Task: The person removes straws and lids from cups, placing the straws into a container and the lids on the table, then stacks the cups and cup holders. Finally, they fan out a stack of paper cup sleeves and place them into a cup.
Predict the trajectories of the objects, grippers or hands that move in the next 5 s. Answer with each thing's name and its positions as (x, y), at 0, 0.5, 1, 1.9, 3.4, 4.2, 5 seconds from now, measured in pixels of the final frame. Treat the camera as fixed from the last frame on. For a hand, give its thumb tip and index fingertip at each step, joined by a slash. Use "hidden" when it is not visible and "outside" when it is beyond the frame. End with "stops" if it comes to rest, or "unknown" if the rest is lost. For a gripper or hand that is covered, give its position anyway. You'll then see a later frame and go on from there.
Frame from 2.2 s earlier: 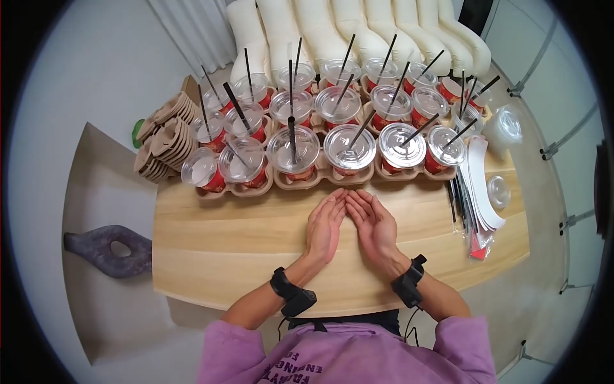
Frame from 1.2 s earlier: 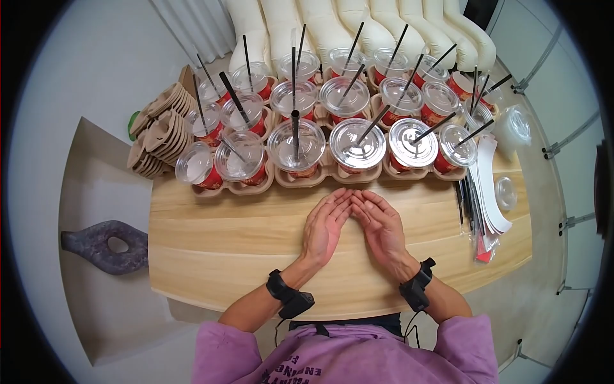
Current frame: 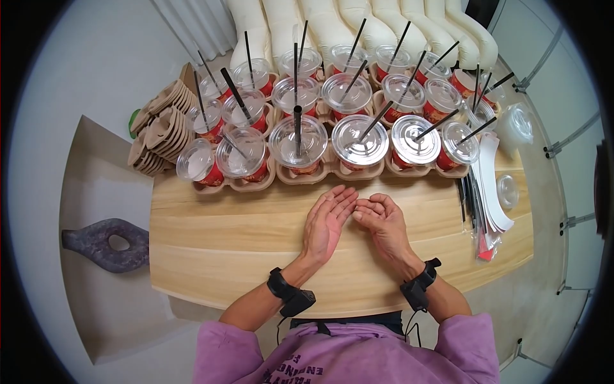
bunch of black straws: hidden hidden hidden hidden (414, 59) (382, 107) (258, 105)
left hand: (330, 197)/(343, 186) (329, 196)/(342, 187) (324, 193)/(337, 204) (487, 137)/(484, 133) (445, 60)/(434, 85) (391, 118)/(378, 105) (261, 102)/(270, 108)
right hand: (360, 213)/(370, 197) (361, 213)/(370, 197) (359, 217)/(361, 209) (460, 170)/(462, 143) (420, 175)/(419, 145) (365, 180)/(360, 150) (325, 192)/(314, 154)

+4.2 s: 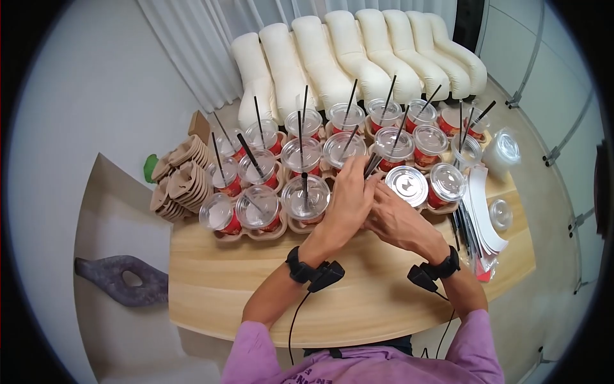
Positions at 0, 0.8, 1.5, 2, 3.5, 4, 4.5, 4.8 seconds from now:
thick black straw: (305, 190) (305, 190) (292, 180) (208, 234) hidden hidden hidden hidden
bunch of black straws: (371, 165) (272, 172) (289, 179) (177, 203) (162, 210) (173, 197) (194, 165) (204, 164)
left hand: (379, 174)/(368, 164) (275, 170)/(282, 174) (297, 175)/(296, 171) (180, 195)/(200, 208) (154, 175)/(161, 179) (178, 156)/(180, 169) (212, 145)/(203, 150) (222, 144)/(212, 152)
right hand: (361, 227)/(356, 202) (328, 239)/(318, 209) (307, 238)/(300, 209) (303, 243)/(293, 212) (264, 248)/(252, 217) (261, 251)/(249, 215) (223, 210)/(227, 185) (215, 200)/(218, 172)

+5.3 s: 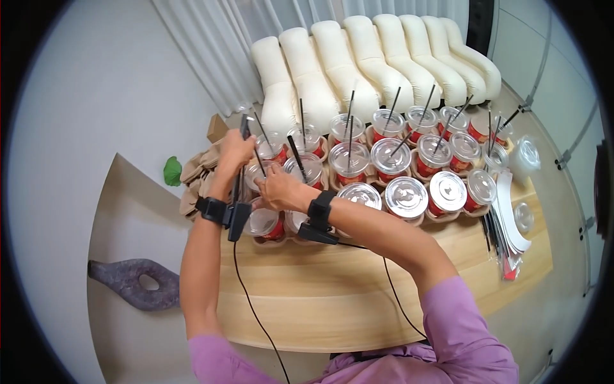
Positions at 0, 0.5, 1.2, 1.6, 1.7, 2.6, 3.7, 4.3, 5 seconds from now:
black straw: (259, 161) (238, 149) hidden hidden hidden hidden hidden hidden hidden
bunch of black straws: (240, 163) (213, 145) (252, 165) (275, 163) (276, 163) (278, 173) (522, 128) (498, 139) (496, 141)
left hand: (255, 136)/(252, 147) (216, 107)/(221, 121) (272, 128)/(270, 142) (298, 147)/(292, 152) (296, 146)/(291, 152) (271, 119)/(282, 149) (480, 224)/(480, 200) (422, 253)/(423, 239) (415, 253)/(417, 241)
right hand: (254, 207)/(263, 182) (251, 211)/(261, 181) (294, 206)/(302, 181) (290, 198)/(298, 177) (290, 198)/(298, 178) (326, 191)/(322, 170) (505, 131)/(506, 135) (486, 156)/(490, 154) (487, 150)/(492, 147)

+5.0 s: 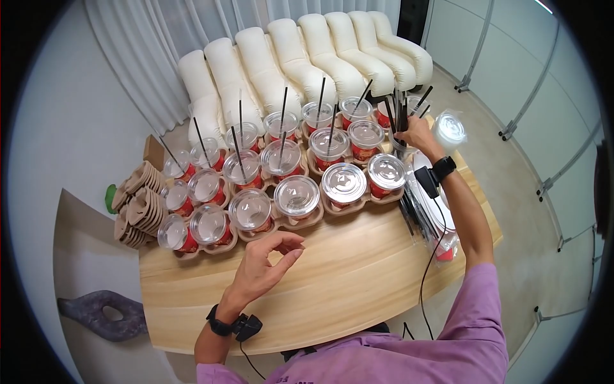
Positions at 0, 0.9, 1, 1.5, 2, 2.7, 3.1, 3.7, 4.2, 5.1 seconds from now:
black straw: (238, 154) (238, 154) (238, 154) (238, 154) (239, 148) (222, 134) (261, 137) (245, 126) (286, 125) hidden
black straw: (282, 150) (282, 150) (282, 150) (282, 150) (282, 150) (282, 150) (281, 150) (272, 134) hidden hidden
black straw: (332, 130) (332, 130) (332, 130) (332, 130) (332, 130) (332, 130) (332, 130) (332, 130) (332, 130) (327, 107)
left hand: (299, 252)/(300, 239) (289, 254)/(290, 242) (288, 254)/(289, 242) (225, 164)/(218, 148) (246, 141)/(244, 139) (238, 103)/(239, 107) (287, 152)/(286, 131) (275, 101)/(273, 110) (319, 102)/(309, 104) (321, 53)/(318, 63)
right hand: (395, 133)/(403, 128) (393, 126)/(405, 93) (394, 127)/(402, 93) (315, 165)/(310, 151) (240, 194)/(241, 176) (241, 201)/(242, 180) (280, 189)/(283, 169) (271, 193)/(279, 172) (304, 190)/(306, 167) (315, 175)/(319, 152)

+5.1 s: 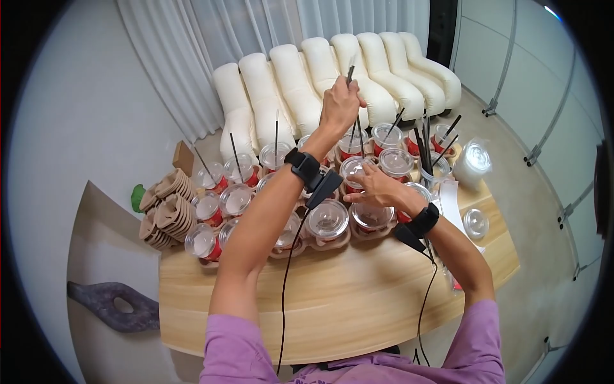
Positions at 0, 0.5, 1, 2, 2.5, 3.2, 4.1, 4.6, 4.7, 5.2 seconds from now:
black straw: (394, 124) (394, 124) (391, 128) (383, 164) hidden hidden hidden hidden hidden hidden
small bunch of black straws: (345, 101) (380, 114) (392, 117) (345, 135) (339, 174) (386, 213) (452, 151) stops
left hand: (357, 81)/(354, 91) (403, 111)/(391, 116) (401, 121)/(393, 117) (354, 94)/(363, 108) (328, 139)/(344, 151) (400, 187)/(404, 199) (363, 229)/(357, 205) (353, 232)/(352, 212) (352, 233)/(353, 213) (345, 235)/(346, 216)
right hand: (346, 199)/(350, 177) (373, 176)/(367, 156) (378, 154)/(375, 143) (385, 140)/(371, 148) (370, 204)/(365, 201) (384, 225)/(383, 216) (446, 153)/(450, 154) (440, 158)/(443, 156) (441, 155)/(445, 154) (440, 158)/(450, 154)

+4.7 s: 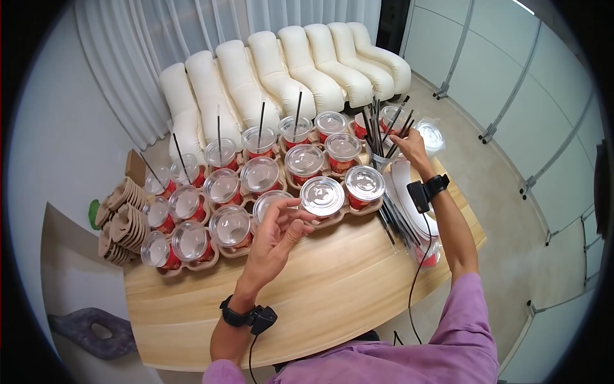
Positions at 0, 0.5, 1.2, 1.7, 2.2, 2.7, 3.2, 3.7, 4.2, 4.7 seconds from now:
black straw: (297, 113) (297, 113) (297, 113) (299, 108) (302, 73) (295, 99) (278, 116) (270, 86) (238, 126) (227, 77)
black straw: (260, 125) (260, 125) (260, 125) (260, 125) (260, 125) (260, 125) (261, 121) (264, 112) hidden hidden
black straw: (219, 137) (219, 137) (219, 137) (219, 137) (219, 137) (219, 137) (219, 137) (219, 137) (221, 133) (210, 101)
left hand: (301, 222)/(300, 201) (293, 225)/(293, 205) (293, 156)/(293, 143) (296, 141)/(299, 134) (297, 144)/(306, 129) (253, 141)/(267, 132) (257, 157)/(269, 141) (248, 157)/(256, 141) (212, 167)/(228, 149) (215, 173)/(225, 154)
right hand: (390, 136)/(394, 135) (389, 139)/(399, 135) (322, 115)/(323, 110) (296, 117)/(294, 111) (304, 63)/(304, 61) (289, 90)/(293, 84) (259, 108)/(266, 116) (258, 67)/(256, 77) (215, 127)/(223, 128) (209, 57)/(216, 68)

